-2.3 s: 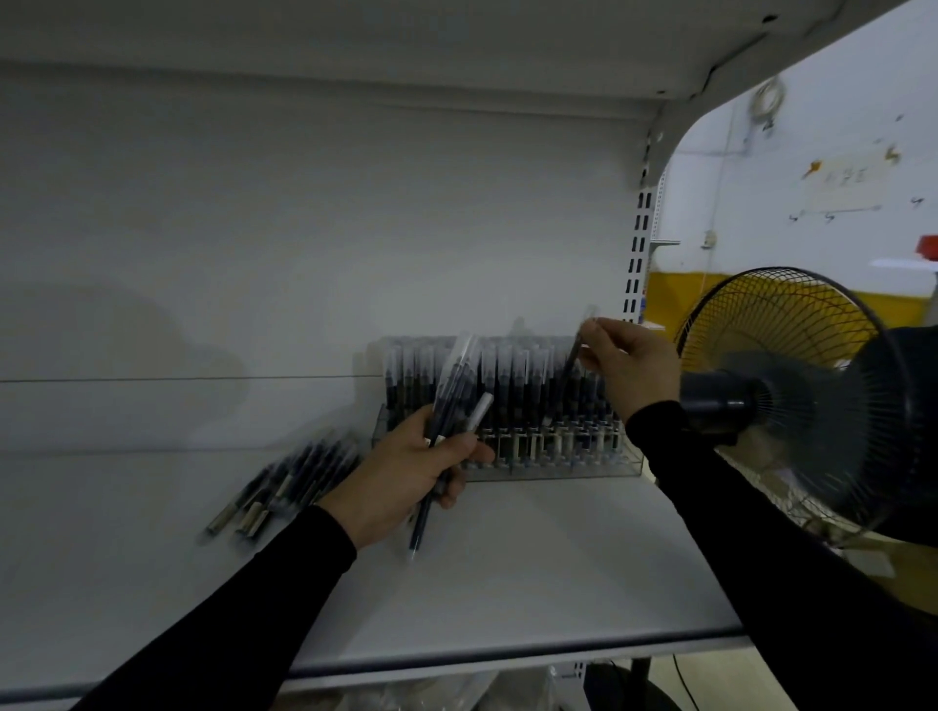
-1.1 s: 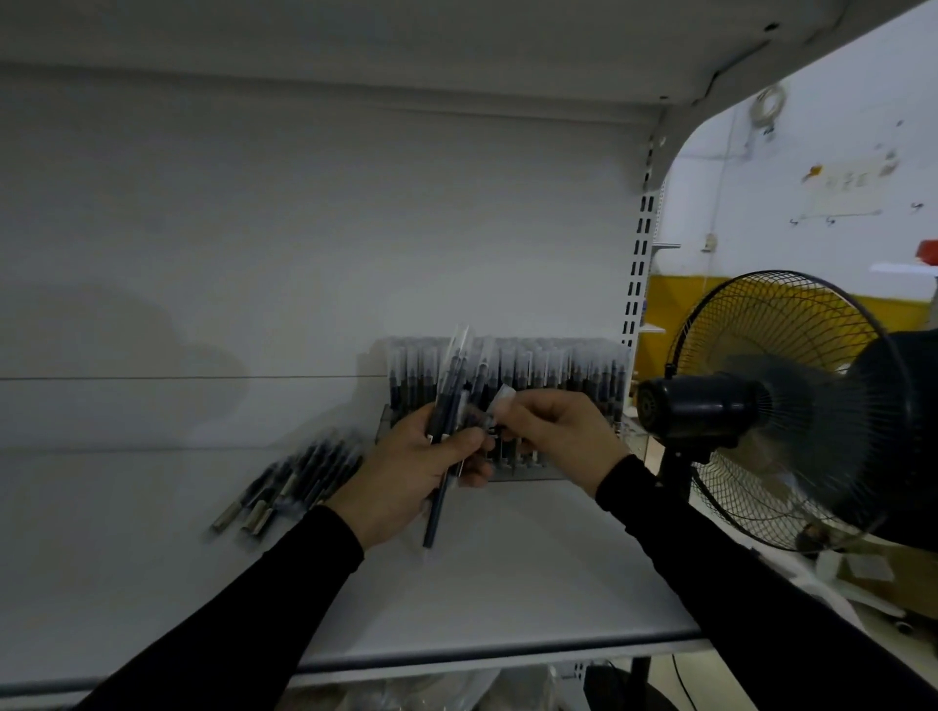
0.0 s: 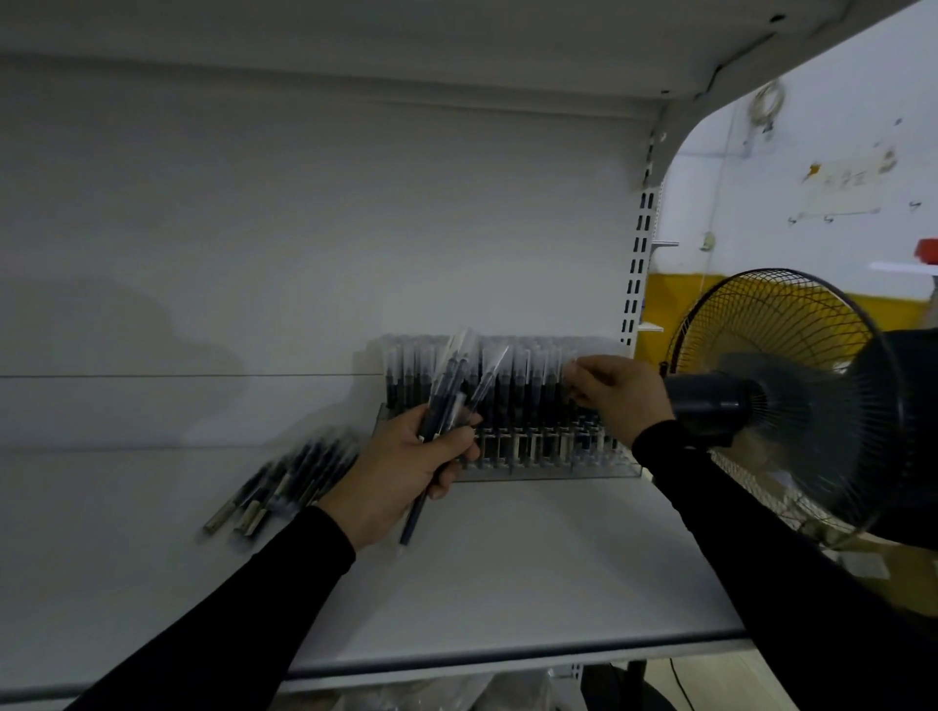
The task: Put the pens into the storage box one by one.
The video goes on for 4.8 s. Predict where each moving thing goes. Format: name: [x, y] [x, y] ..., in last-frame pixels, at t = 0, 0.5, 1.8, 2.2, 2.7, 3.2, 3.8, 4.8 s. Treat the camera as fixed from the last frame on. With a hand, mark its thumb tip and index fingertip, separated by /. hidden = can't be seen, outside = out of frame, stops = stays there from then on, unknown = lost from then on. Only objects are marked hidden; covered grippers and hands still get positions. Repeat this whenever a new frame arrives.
bunch of black pens: [438, 418] [445, 419] [474, 413] [474, 412] [481, 414] [471, 417] [480, 415] [481, 415]
black pen with clear cap: [476, 399] [489, 403] [590, 381] [582, 407] hidden hidden hidden hidden
black pen with clear cap: hidden hidden [503, 407] [504, 407] [514, 405] [607, 363] [601, 399] hidden
left hand: [467, 428]/[477, 422] [473, 430]/[480, 423] [492, 415]/[506, 412] [493, 419]/[509, 415] [505, 420]/[520, 421] [494, 408]/[506, 410] [495, 429]/[515, 433] [500, 427]/[518, 434]
right hand: [568, 367]/[562, 373] [556, 377]/[556, 385] [596, 340]/[590, 347] [585, 373]/[584, 384] [529, 372]/[516, 395] [629, 323]/[624, 324] [599, 355]/[604, 356] [572, 380]/[570, 399]

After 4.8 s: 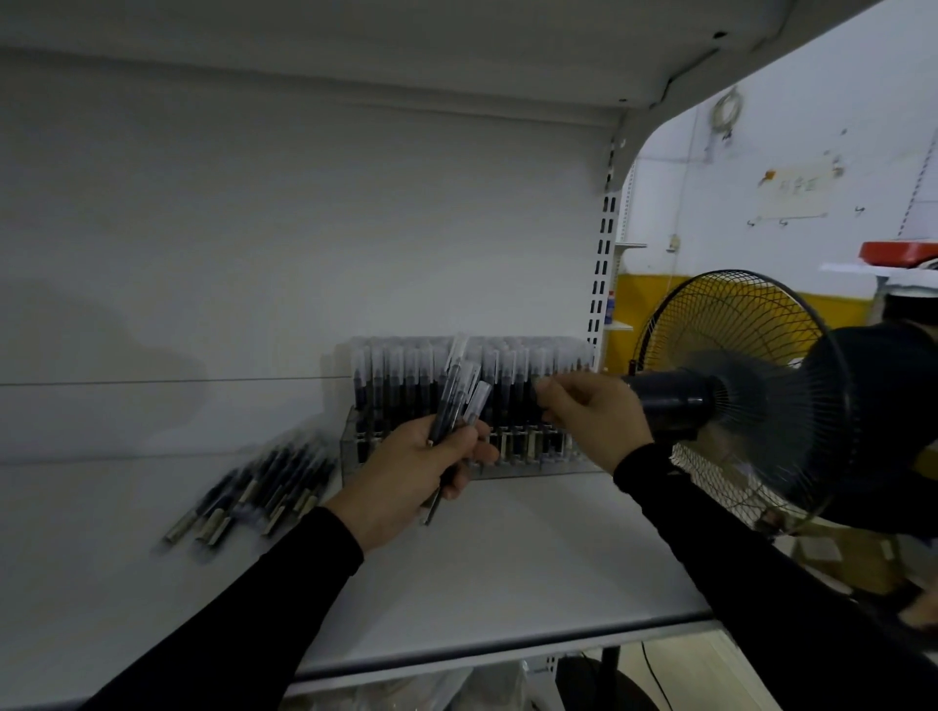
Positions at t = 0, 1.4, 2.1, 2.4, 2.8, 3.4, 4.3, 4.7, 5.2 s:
bunch of black pens: [450, 415] [472, 413] [475, 411] [473, 409] hidden hidden hidden hidden hidden
bunch of black pens: [255, 493] [255, 493] [255, 493] [255, 493] [255, 493] [255, 493] [255, 493] [276, 484] [288, 483]
black pen with clear cap: [459, 444] [587, 378] hidden hidden hidden hidden hidden hidden hidden
black pen with clear cap: hidden hidden [488, 411] [491, 411] [618, 360] [593, 400] hidden hidden hidden
black pen with clear cap: hidden hidden hidden hidden [475, 413] [475, 424] [431, 428] [395, 394] [363, 406]
left hand: [468, 427]/[487, 433] [472, 431]/[487, 424] [476, 428]/[489, 417] [478, 427]/[494, 419] [466, 428]/[485, 428] [475, 440]/[476, 432] [442, 451]/[443, 441] [293, 482]/[267, 494] [293, 497]/[291, 467]
right hand: [539, 379]/[537, 398] [602, 332]/[596, 342] [538, 380]/[533, 398] [501, 390]/[491, 401] [638, 332]/[625, 338] [596, 362]/[596, 373] [451, 393]/[439, 402] [413, 349]/[407, 353] [363, 356]/[367, 365]

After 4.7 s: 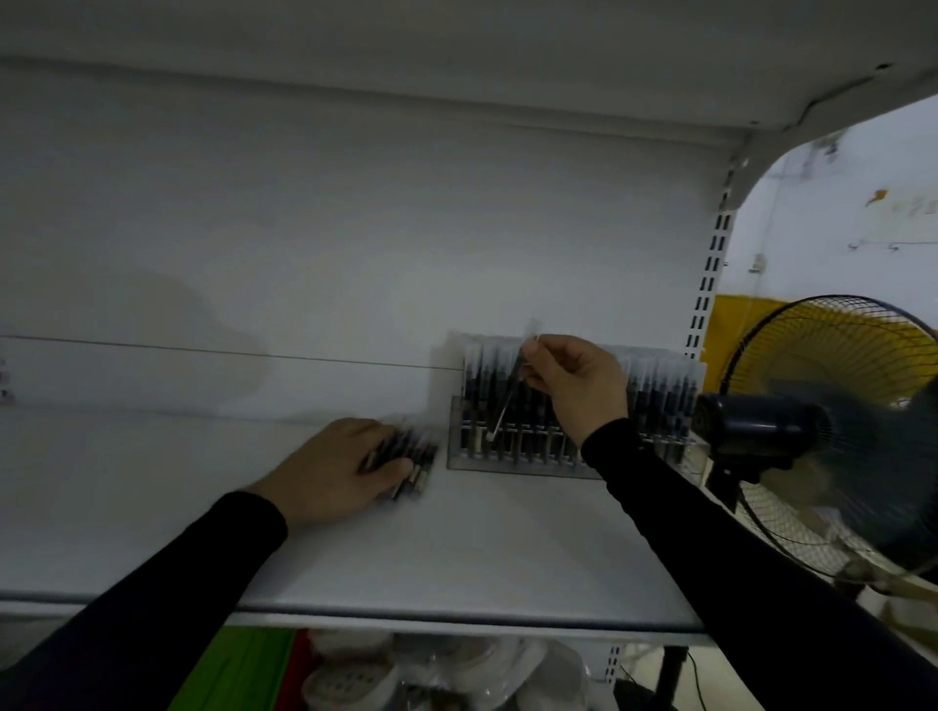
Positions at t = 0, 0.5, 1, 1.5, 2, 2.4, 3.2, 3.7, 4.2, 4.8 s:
bunch of black pens: [393, 457] [399, 458] [398, 458] [391, 461] [367, 463] [342, 464] [326, 447] [327, 413] [401, 417] [401, 404]
black pen with clear cap: [511, 387] [475, 396] [472, 407] hidden hidden hidden hidden hidden hidden hidden
black pen with clear cap: hidden hidden hidden hidden hidden hidden hidden [374, 457] [465, 403] [508, 365]
left hand: [421, 454]/[388, 464] [415, 469]/[406, 444] [413, 470]/[400, 452] [395, 440]/[369, 440] [386, 448]/[359, 441] [363, 455]/[322, 450] [323, 462]/[301, 457] [348, 416]/[355, 426] [429, 418]/[437, 419] [425, 394]/[429, 396]
right hand: [531, 347]/[526, 350] [480, 350]/[479, 359] [477, 366]/[478, 385] [439, 438]/[442, 445] [391, 502]/[394, 456] [364, 490]/[374, 439] [367, 483]/[366, 449] [391, 436]/[390, 434] [499, 368]/[496, 382] [529, 330]/[521, 328]

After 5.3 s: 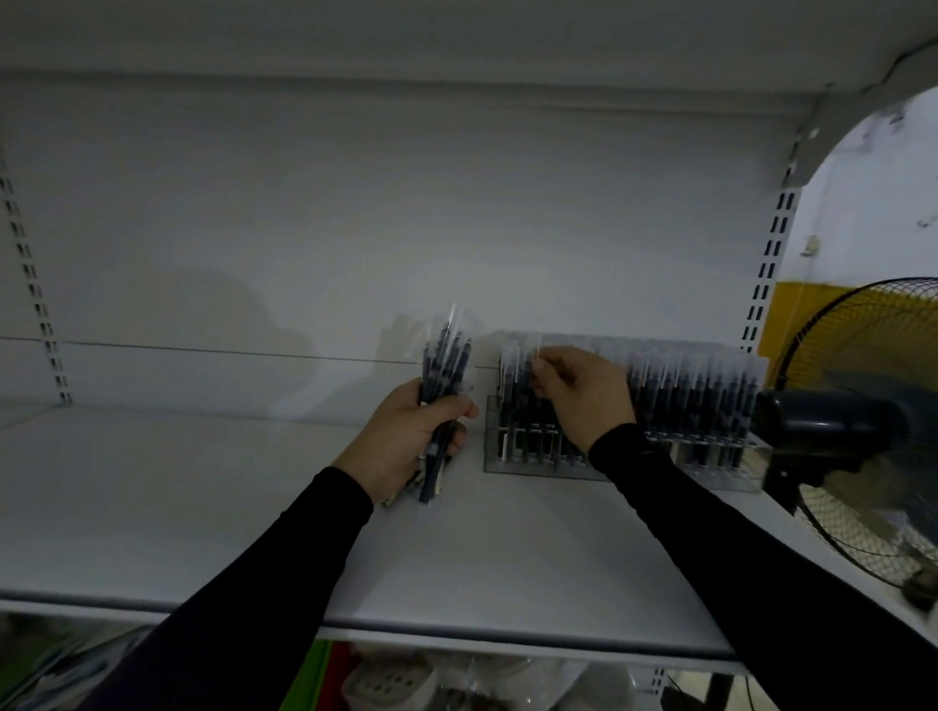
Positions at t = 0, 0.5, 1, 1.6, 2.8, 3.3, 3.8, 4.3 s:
bunch of black pens: [440, 403] [443, 406] [469, 410] [450, 405] [455, 409] [468, 412] [466, 414] [457, 406]
black pen with clear cap: hidden hidden [484, 433] [567, 368] [548, 407] hidden hidden hidden
black pen with clear cap: hidden hidden hidden [474, 398] [484, 399] [512, 403] [588, 368] [558, 407]
left hand: [465, 397]/[471, 398] [471, 402]/[477, 408] [503, 421]/[508, 407] [485, 408]/[483, 408] [490, 408]/[491, 412] [505, 416]/[510, 423] [494, 416]/[505, 419] [486, 402]/[491, 414]
right hand: [538, 357]/[532, 359] [539, 372]/[534, 379] [510, 404]/[503, 418] [603, 325]/[593, 328] [557, 374]/[552, 389] [531, 361]/[529, 375] [607, 330]/[604, 328] [562, 379]/[559, 380]

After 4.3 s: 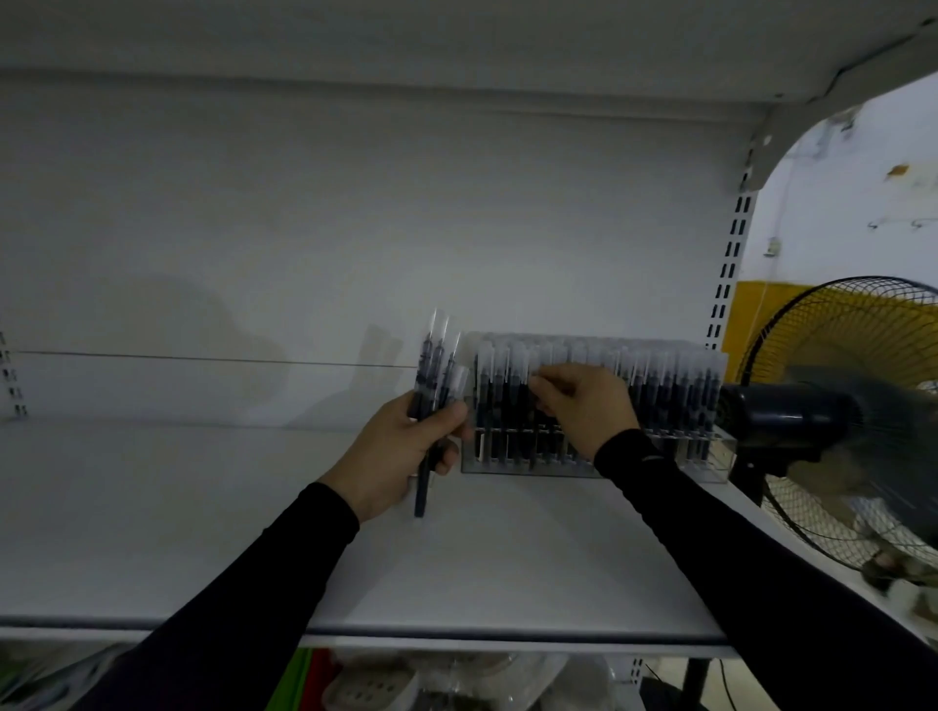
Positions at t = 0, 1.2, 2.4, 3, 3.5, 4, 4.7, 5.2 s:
bunch of black pens: [432, 408] [431, 406] [456, 411] [470, 405] [468, 408] [477, 403] [488, 400] [488, 398]
black pen with clear cap: [446, 422] [552, 379] hidden hidden hidden hidden hidden hidden
black pen with clear cap: hidden hidden [490, 402] [605, 371] [564, 399] [564, 410] hidden hidden
black pen with clear cap: hidden hidden hidden hidden [477, 440] [488, 443] [551, 416] [605, 372]
left hand: [461, 402]/[466, 414] [458, 399]/[470, 415] [491, 416]/[499, 424] [502, 402]/[502, 419] [492, 422]/[507, 423] [503, 426]/[515, 431] [522, 425]/[535, 429] [515, 418]/[508, 428]
right hand: [535, 378]/[533, 380] [584, 334]/[577, 333] [546, 377]/[539, 390] [636, 328]/[631, 325] [570, 361]/[570, 359] [568, 380]/[568, 391] [581, 379]/[571, 394] [622, 334]/[621, 329]

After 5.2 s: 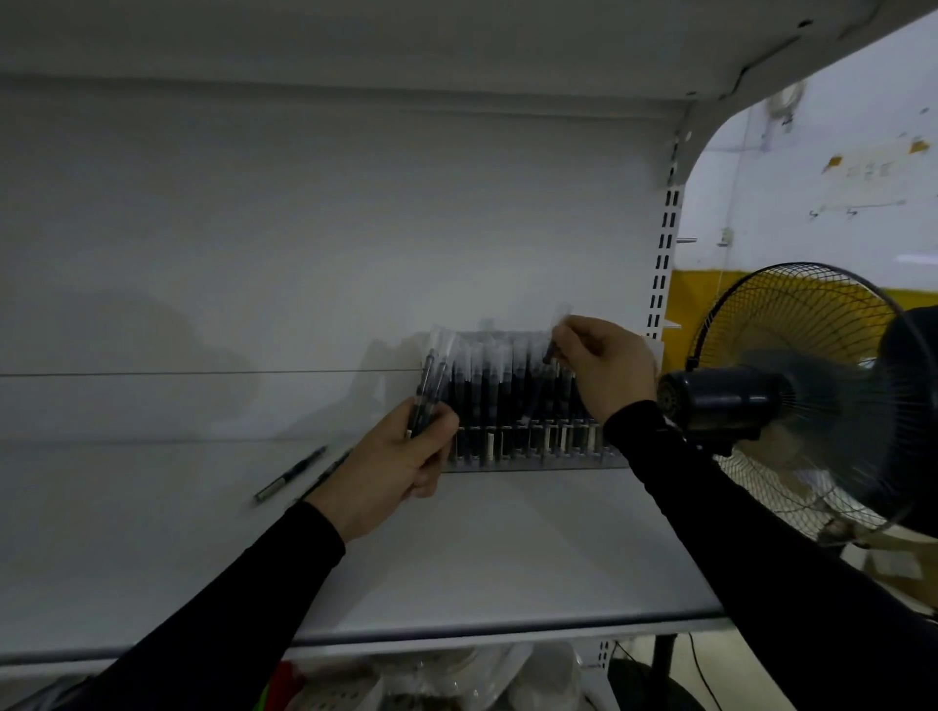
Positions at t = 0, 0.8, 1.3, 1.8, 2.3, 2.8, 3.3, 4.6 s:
bunch of black pens: [428, 399] [444, 399] [476, 390] [466, 390] [472, 390] [478, 391] hidden hidden
black pen with clear cap: [547, 367] [526, 402] hidden hidden hidden hidden hidden hidden
black pen with clear cap: hidden hidden [497, 413] [564, 369] [545, 396] hidden hidden hidden
black pen with clear cap: hidden hidden hidden hidden hidden hidden [517, 383] [567, 403]
black pen with clear cap: hidden hidden hidden hidden hidden hidden [464, 403] [477, 424]
left hand: [456, 417]/[449, 427] [451, 418]/[469, 416] [487, 411]/[507, 416] [463, 407]/[485, 412] [471, 411]/[488, 412] [475, 414]/[491, 411] [474, 415]/[489, 415] [485, 437]/[485, 427]
right hand: [559, 328]/[560, 323] [531, 369]/[530, 376] [525, 367]/[510, 385] [583, 326]/[572, 341] [550, 353]/[546, 363] [551, 366]/[546, 388] [549, 349]/[538, 353] [569, 376]/[566, 393]

